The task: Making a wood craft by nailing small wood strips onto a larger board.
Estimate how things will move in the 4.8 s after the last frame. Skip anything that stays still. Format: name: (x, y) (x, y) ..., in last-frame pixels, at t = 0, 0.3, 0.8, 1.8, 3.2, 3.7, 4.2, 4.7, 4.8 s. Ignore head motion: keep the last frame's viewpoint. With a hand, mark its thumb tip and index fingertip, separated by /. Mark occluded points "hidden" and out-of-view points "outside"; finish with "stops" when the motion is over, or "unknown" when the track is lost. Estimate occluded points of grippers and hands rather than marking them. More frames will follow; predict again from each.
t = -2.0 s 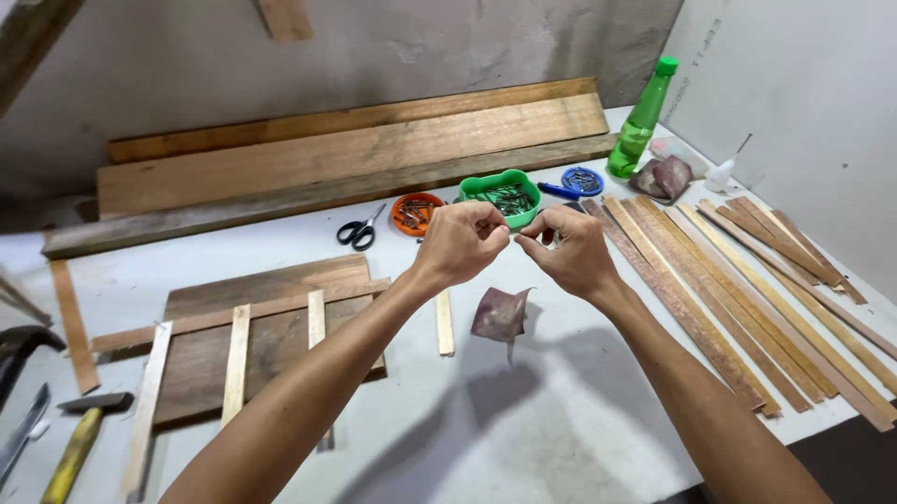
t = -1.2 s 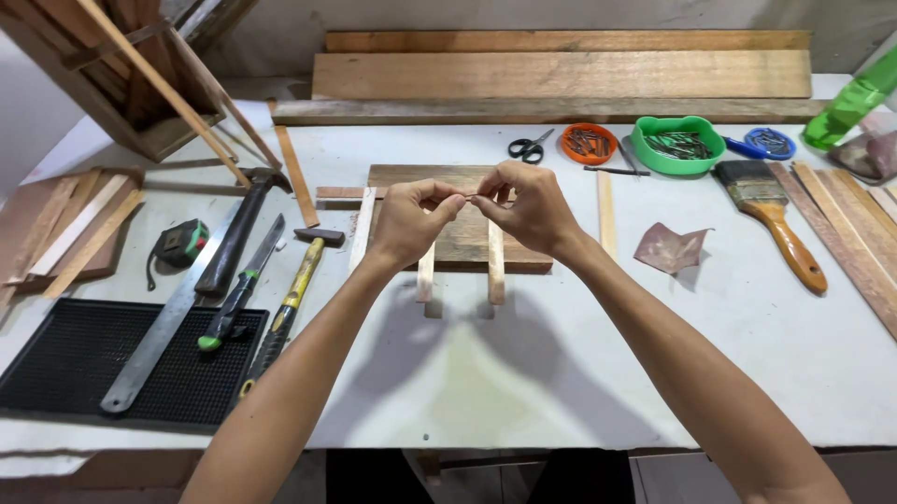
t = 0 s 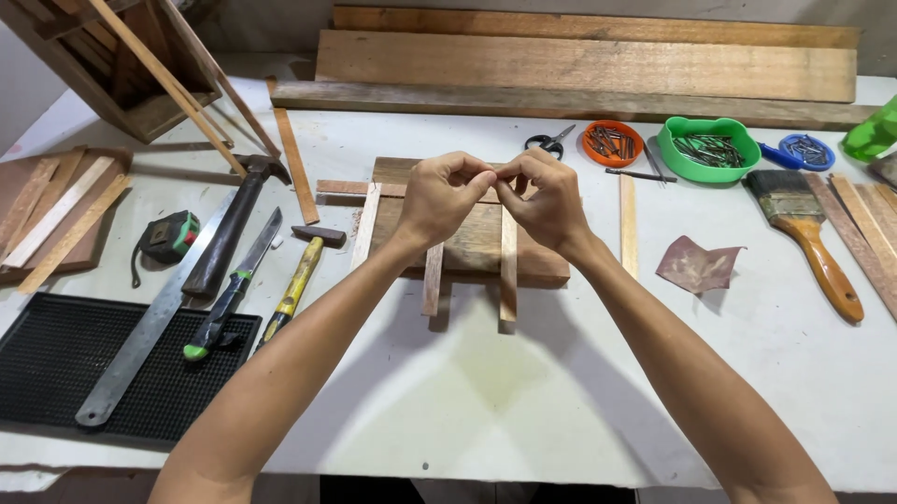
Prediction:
yellow-handled hammer: (290, 297) (290, 297) (290, 297) (290, 297) (290, 297) (290, 297) (235, 306) (200, 296) (191, 298)
small nail: (495, 176) (508, 179) (505, 188) (506, 195) (491, 193) hidden hidden hidden hidden
left hand: (493, 175)/(492, 173) (504, 173)/(501, 178) (503, 188)/(497, 187) (507, 188)/(508, 190) (488, 200)/(492, 181) (330, 223)/(327, 210) (288, 261)/(269, 263) (257, 244)/(247, 232) (256, 241)/(244, 224)
right hand: (494, 182)/(497, 174) (509, 206)/(516, 154) (501, 219)/(510, 187) (497, 218)/(507, 189) (494, 207)/(504, 183) (350, 221)/(348, 193) (308, 227)/(308, 211) (291, 209)/(294, 196) (288, 206)/(289, 190)

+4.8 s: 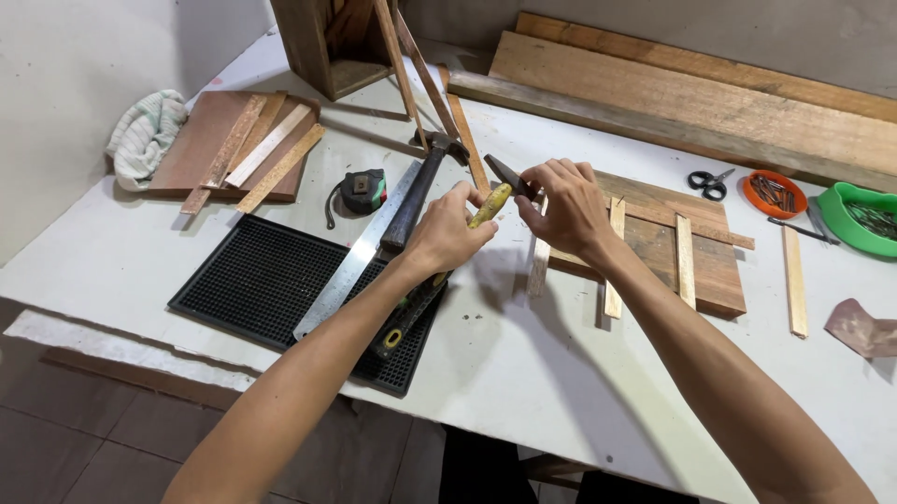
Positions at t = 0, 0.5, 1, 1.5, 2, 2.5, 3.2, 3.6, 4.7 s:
yellow-handled hammer: (444, 266) (502, 282) (572, 265) (578, 260) (577, 258) (585, 254) (589, 249) (669, 206) (693, 210)
small nail: hidden hidden hidden (663, 228) (701, 202) (684, 225) (674, 226) (677, 227) (679, 242)
left hand: (495, 227)/(478, 208) (564, 251)/(551, 240) (637, 231)/(620, 221) (640, 231)/(625, 231) (641, 231)/(629, 226) (651, 228)/(638, 222) (644, 224)/(641, 214) (701, 195)/(737, 157) (720, 205)/(769, 159)
right hand: (521, 201)/(526, 187) (581, 238)/(586, 220) (685, 221)/(687, 218) (662, 228)/(680, 237) (694, 204)/(694, 201) (692, 224)/(689, 219) (679, 228)/(680, 225) (681, 228)/(681, 226) (677, 246)/(685, 237)

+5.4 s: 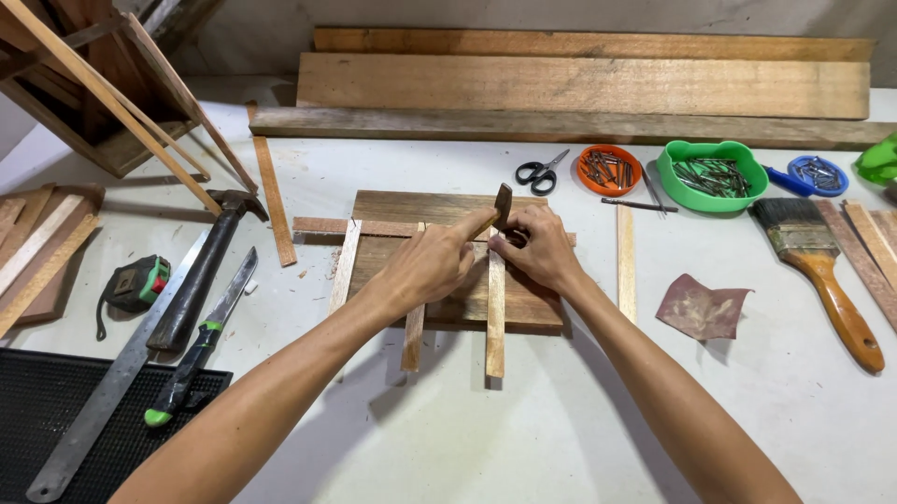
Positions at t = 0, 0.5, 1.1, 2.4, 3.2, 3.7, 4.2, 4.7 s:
yellow-handled hammer: (446, 258) (456, 254) (457, 261) (462, 247) (454, 275) (463, 271) (446, 292) (214, 403)
left hand: (467, 248)/(490, 208) (472, 249)/(500, 208) (474, 251)/(500, 208) (486, 233)/(507, 181) (468, 259)/(495, 218) (482, 255)/(506, 213) (469, 271)/(482, 226) (349, 276)/(343, 238)
right hand: (491, 243)/(502, 234) (489, 251)/(502, 238) (492, 254)/(504, 241) (492, 262)/(503, 248) (488, 253)/(504, 248) (491, 259)/(503, 245) (494, 252)/(499, 237) (378, 236)/(373, 213)

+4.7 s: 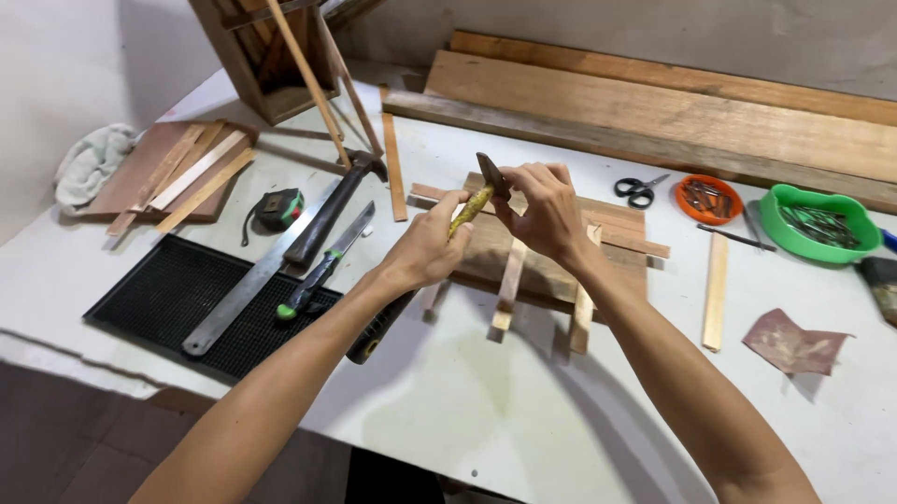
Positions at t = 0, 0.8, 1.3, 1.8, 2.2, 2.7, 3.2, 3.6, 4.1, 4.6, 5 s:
yellow-handled hammer: (428, 260) (335, 297) (367, 278) stops
nailed wood strip frame: (516, 255) (516, 255) (516, 255) (507, 258) (507, 250) (520, 237) (528, 240) (524, 241) (517, 255) (511, 255) (540, 244)
left hand: (469, 225)/(466, 194) (371, 252)/(366, 241) (415, 248)/(402, 230) (493, 212)/(486, 223) (505, 200)/(499, 202) (531, 203)/(535, 194) (516, 257)/(499, 240) (518, 249)/(505, 241) (480, 220)/(469, 218) (469, 206)/(465, 210) (523, 251)/(504, 242)
right hand: (495, 199)/(497, 177) (395, 224)/(396, 215) (444, 217)/(443, 195) (543, 240)/(548, 221) (552, 229)/(559, 219) (579, 236)/(590, 236) (557, 242)/(562, 217) (554, 238)/(551, 225) (515, 236)/(518, 201) (507, 237)/(518, 202) (582, 234)/(591, 224)

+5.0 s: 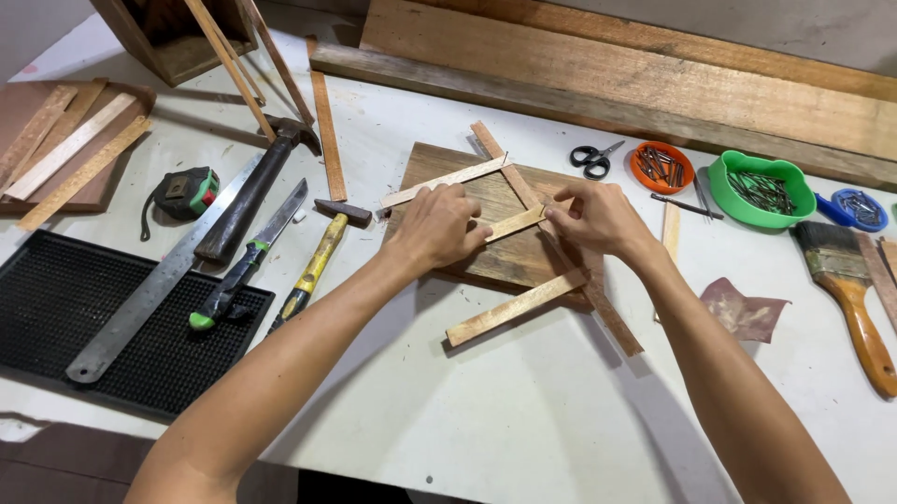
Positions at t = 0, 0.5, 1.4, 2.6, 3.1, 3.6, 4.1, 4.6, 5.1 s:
nailed wood strip frame: (507, 227) (513, 220) (520, 211) (499, 208) stops
left hand: (489, 235)/(468, 225) (498, 229)/(484, 226) (496, 221)/(500, 211) (539, 241)/(546, 204) (706, 303)/(737, 273) (790, 356)/(831, 332) outside (895, 333)/outside outside
right hand: (551, 215)/(560, 203) (551, 247)/(566, 235) (546, 226)/(555, 214) (603, 257)/(609, 226) (790, 332)/(810, 304) outside outside outside outside

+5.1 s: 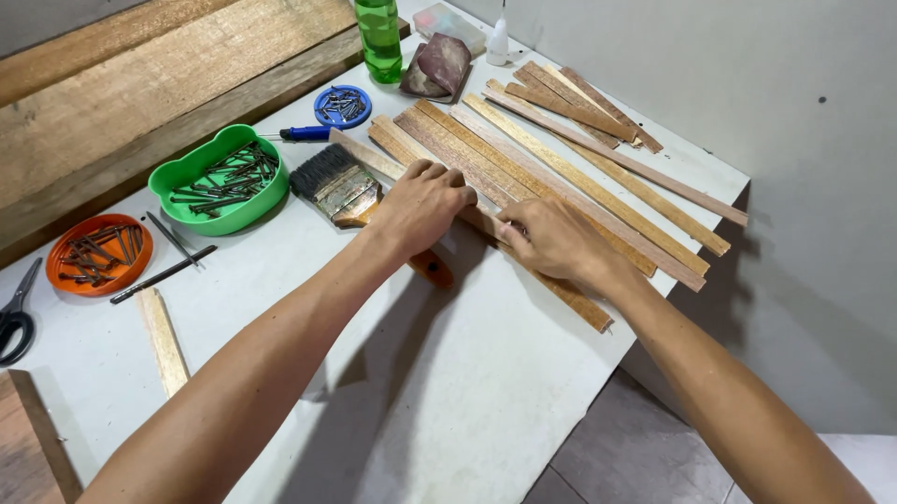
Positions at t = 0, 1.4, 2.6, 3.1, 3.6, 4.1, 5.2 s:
long reddish wood strip: (469, 213) (479, 222) (457, 203) (469, 246) (480, 235) (480, 235) hidden
long golden-brown wood strip: (488, 220) (475, 244) (475, 233) (475, 233) (483, 213) (497, 181) (231, 303)
left hand: (453, 203)/(466, 200) (436, 217)/(465, 204) (465, 188)/(462, 200) (451, 206)/(453, 189) (467, 235)/(457, 213) (456, 175)/(454, 126) (257, 302)/(222, 276)
right hand: (504, 235)/(507, 246) (508, 246)/(507, 231) (508, 221)/(502, 212) (506, 244)/(502, 233) (510, 251)/(516, 227) (538, 205)/(515, 205) (411, 289)/(398, 253)

